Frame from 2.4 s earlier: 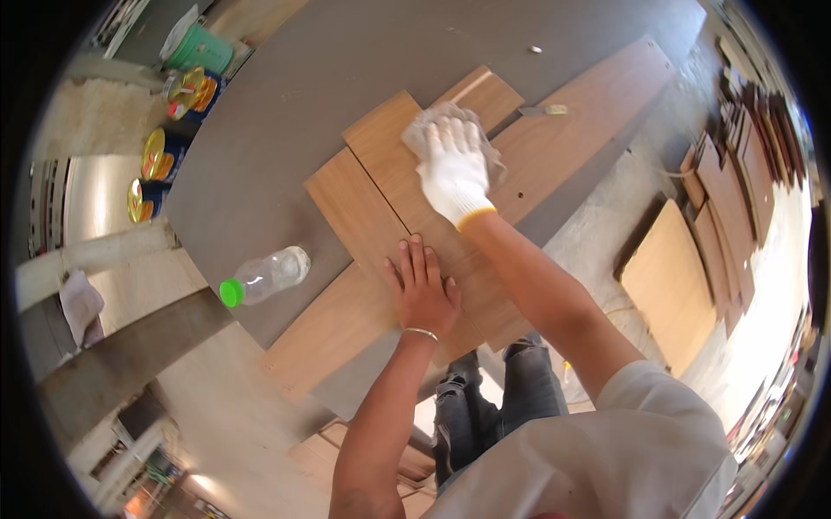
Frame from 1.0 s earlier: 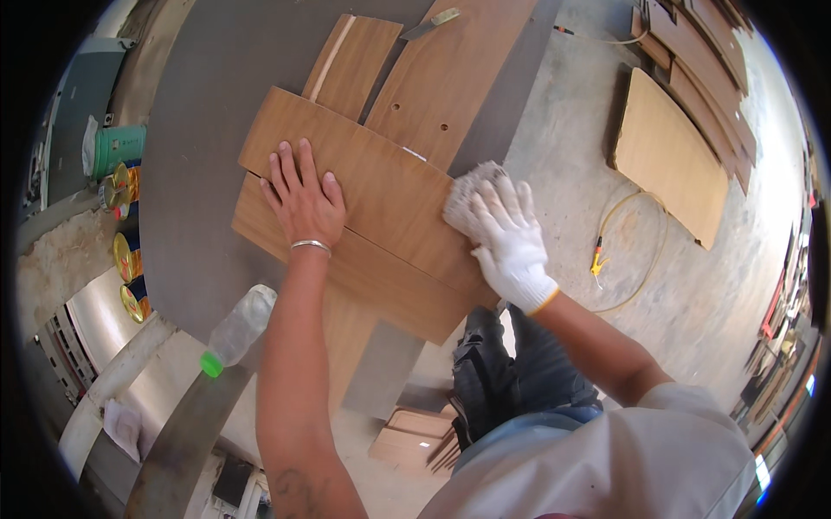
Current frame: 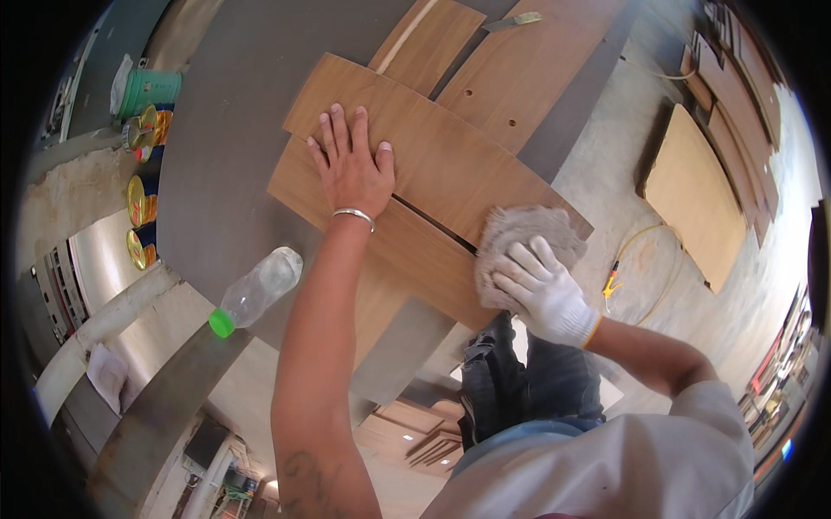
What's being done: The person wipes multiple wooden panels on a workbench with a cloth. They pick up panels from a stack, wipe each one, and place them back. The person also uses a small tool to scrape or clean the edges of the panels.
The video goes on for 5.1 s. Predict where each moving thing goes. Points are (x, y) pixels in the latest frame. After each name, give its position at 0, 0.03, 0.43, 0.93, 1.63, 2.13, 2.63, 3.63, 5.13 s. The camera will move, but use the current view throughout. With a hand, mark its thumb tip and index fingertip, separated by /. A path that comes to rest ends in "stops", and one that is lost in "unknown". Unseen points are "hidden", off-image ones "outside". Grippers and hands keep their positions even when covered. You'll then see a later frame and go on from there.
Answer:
grey wiping cloth: (526, 253) (515, 245) (466, 216) (470, 217) (503, 236) (407, 149) (473, 211) (438, 186) (416, 262)
left hand: (382, 143)/(359, 108) (381, 141)/(359, 108) (350, 123)/(360, 105) (357, 121)/(366, 102) (319, 116)/(362, 99) (300, 111)/(342, 93) (382, 122)/(351, 92) unknown
right hand: (521, 309)/(501, 276) (509, 301)/(486, 268) (461, 274)/(430, 239) (461, 271)/(433, 232) (498, 292)/(473, 254) (420, 206)/(388, 184) (467, 273)/(446, 241) (429, 256)/(412, 217) (413, 315)/(389, 296)

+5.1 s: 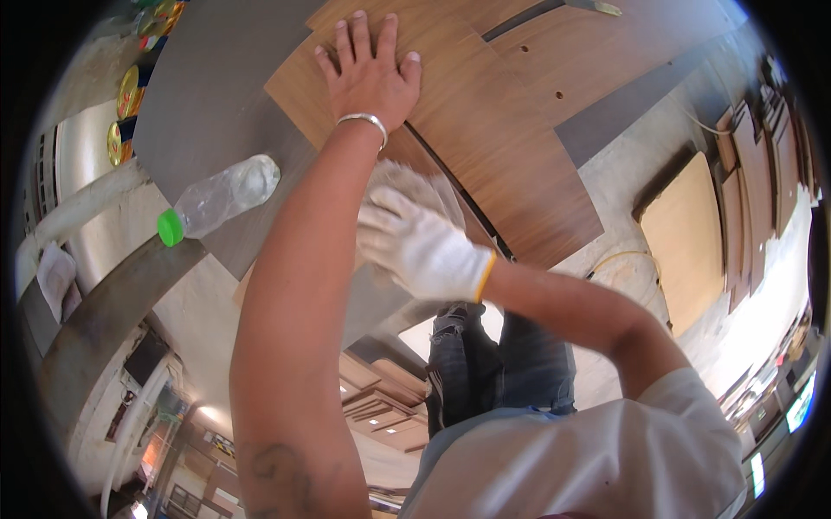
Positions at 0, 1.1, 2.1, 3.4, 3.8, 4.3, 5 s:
grey wiping cloth: (409, 208) (644, 61) (644, 61) hidden hidden hidden hidden
wide short wooden panel: (480, 130) (480, 130) (463, 111) (407, 456) (365, 434) (338, 405) (345, 380)
narrow short wooden panel: (383, 169) (392, 162) (461, 137) hidden hidden hidden hidden
left hand: (412, 54)/(388, 13) (451, 241)/(428, 237) (532, 187)/(498, 185) (418, 425)/(407, 418) (380, 426)/(377, 409) (350, 402)/(354, 391) (380, 397)/(378, 405)
right hand: (389, 266)/(368, 238) (585, 159)/(594, 108) (570, 193)/(558, 170) (384, 443)/(383, 450) (341, 420)/(343, 427) (332, 400)/(334, 392) (342, 385)/(339, 378)

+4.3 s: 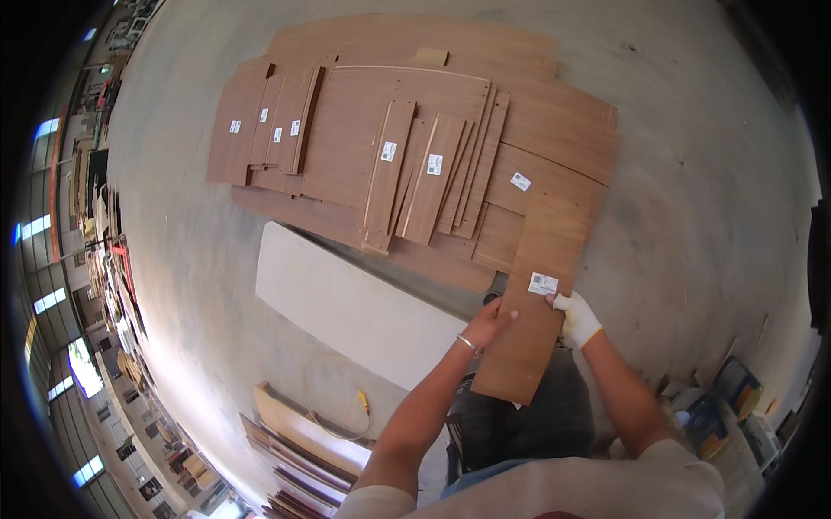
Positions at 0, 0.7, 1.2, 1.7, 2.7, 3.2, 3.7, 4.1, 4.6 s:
wide short wooden panel: (535, 296) (530, 256) (435, 186) (410, 147) (390, 135) (396, 138) (390, 136) (386, 134) (381, 135)
grooved wooden panel with label: (431, 178) (428, 168) (376, 135) (367, 127) (349, 113) stops
slim grooved wooden panel with label: (387, 171) (387, 171) (387, 171) (368, 152) (340, 124) (334, 124) (328, 116) (325, 119) (320, 121)
left hand: (516, 314)/(513, 301) (451, 200)/(443, 174) (397, 161)/(392, 136) unknown
right hand: (546, 298)/(546, 282) (534, 274)/(540, 256) (438, 196)/(448, 185) (413, 151)/(419, 145) (413, 131)/(424, 133) (414, 140)/(425, 135) (412, 149)/(416, 148) (408, 152)/(414, 153) (401, 147)/(405, 146)

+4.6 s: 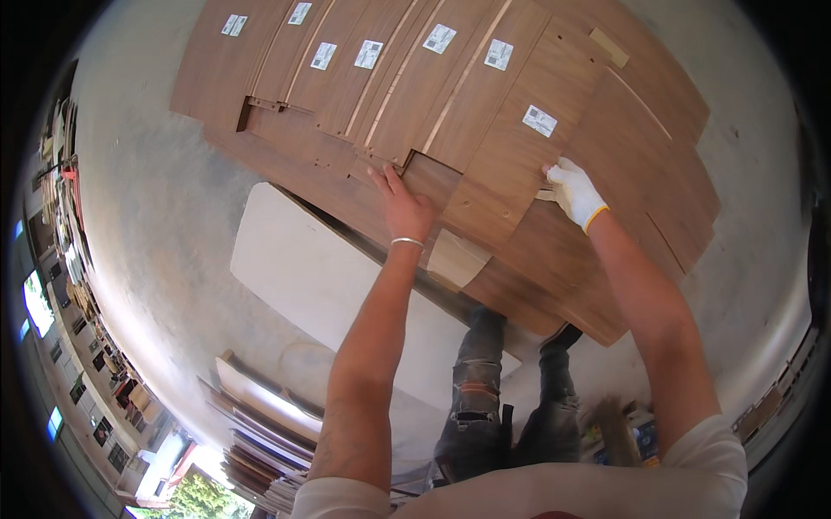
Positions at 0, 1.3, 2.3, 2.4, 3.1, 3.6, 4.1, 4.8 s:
slim grooved wooden panel with label: (422, 62) (462, 69) (462, 69) (462, 69) hidden hidden hidden hidden
left hand: (417, 198)/(385, 166) (583, 388)/(579, 379) (555, 358)/(547, 350) (567, 379)/(559, 374) (507, 489)/(507, 488) (523, 508)/(532, 512) (513, 509)/(524, 509) (511, 508)/(522, 508)
right hand: (543, 165)/(536, 157) (605, 395)/(603, 384) (520, 451)/(523, 442) (515, 449)/(517, 438) (441, 474)/(447, 468) (450, 506)/(453, 506) (476, 516)/outside (477, 516)/outside

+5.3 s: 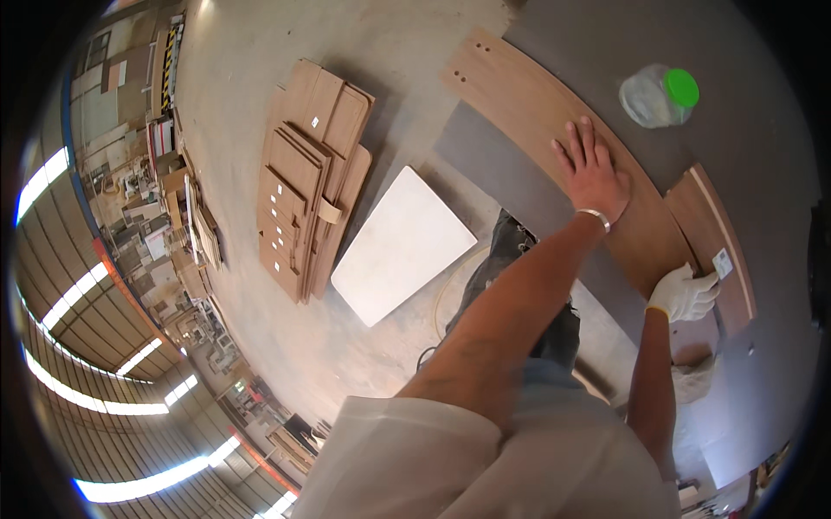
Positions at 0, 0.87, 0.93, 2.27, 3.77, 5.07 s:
grey wiping cloth: (693, 381) (693, 381) (693, 381) (691, 371) (724, 401) (707, 436)
left hand: (614, 170)/(595, 133) (608, 150)/(581, 118) (610, 150)/(585, 116) (586, 118)/(579, 90) (699, 362)/(719, 360) (699, 370)/(719, 361)
right hand: (692, 265)/(719, 273) (676, 261)/(707, 263) (677, 264)/(707, 265) (685, 342)/(702, 364) (721, 391)/(735, 397) (715, 428)/(719, 433)

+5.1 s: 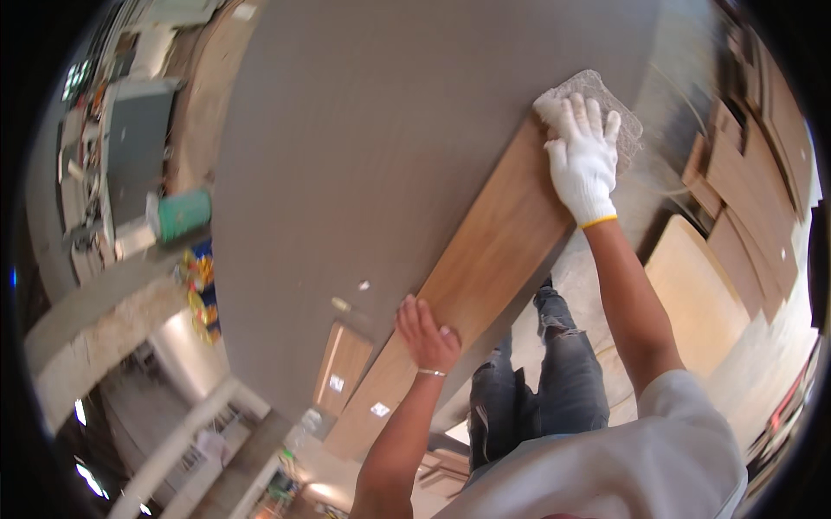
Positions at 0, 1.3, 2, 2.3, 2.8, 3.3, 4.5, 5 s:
grey wiping cloth: (591, 121) (435, 266) stops
right hand: (554, 141)/(558, 114) (635, 160)/(626, 141) (618, 156)/(612, 144) (636, 155)/(630, 144) (617, 154)/(610, 153) (624, 155)/(613, 152) (623, 149)/(612, 147) (619, 146)/(614, 145)

